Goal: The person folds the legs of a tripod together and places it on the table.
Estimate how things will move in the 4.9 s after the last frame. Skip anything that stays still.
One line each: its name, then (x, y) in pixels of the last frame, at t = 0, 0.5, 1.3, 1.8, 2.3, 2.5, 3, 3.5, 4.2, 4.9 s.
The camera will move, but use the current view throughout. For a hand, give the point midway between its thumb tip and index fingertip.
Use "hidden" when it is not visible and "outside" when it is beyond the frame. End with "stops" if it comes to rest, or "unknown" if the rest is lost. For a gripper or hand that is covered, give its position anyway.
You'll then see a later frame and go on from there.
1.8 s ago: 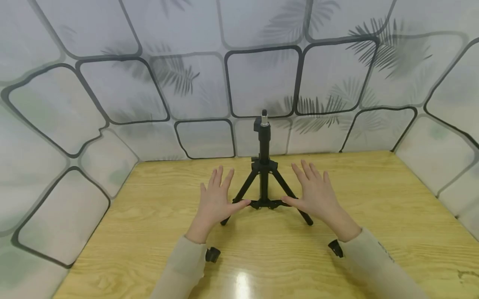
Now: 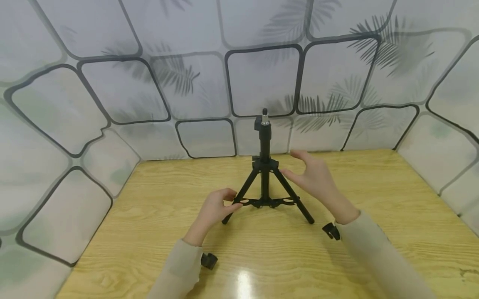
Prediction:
left hand: (241, 200) (238, 203) (240, 206) (241, 205) (243, 202) (244, 200) (247, 195) (251, 192) (254, 190) (257, 187)
right hand: (286, 161) (278, 139) (265, 125) (264, 127) stops

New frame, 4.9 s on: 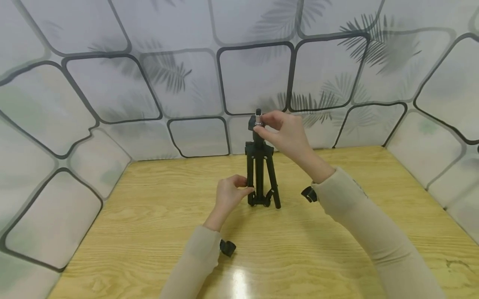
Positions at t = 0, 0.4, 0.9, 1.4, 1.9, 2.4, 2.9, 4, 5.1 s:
right hand: (257, 126) (257, 126) (258, 124) (268, 142) (269, 168) (271, 178) (271, 180) (268, 179) (267, 178)

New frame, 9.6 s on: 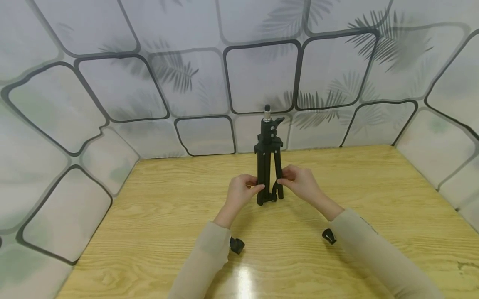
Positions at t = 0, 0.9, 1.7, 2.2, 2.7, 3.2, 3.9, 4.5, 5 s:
black folding tripod: (267, 160) (268, 160) (268, 160) (268, 160) (268, 160) (268, 160) (268, 160) (267, 162) (253, 168)
left hand: (262, 183) (262, 183) (262, 182) (262, 182) (262, 182) (255, 161) (265, 122) (268, 119) (233, 136)
right hand: (278, 178) (274, 177) (273, 182) (273, 193) (272, 194) (273, 195) (272, 196) (273, 196) (279, 194)

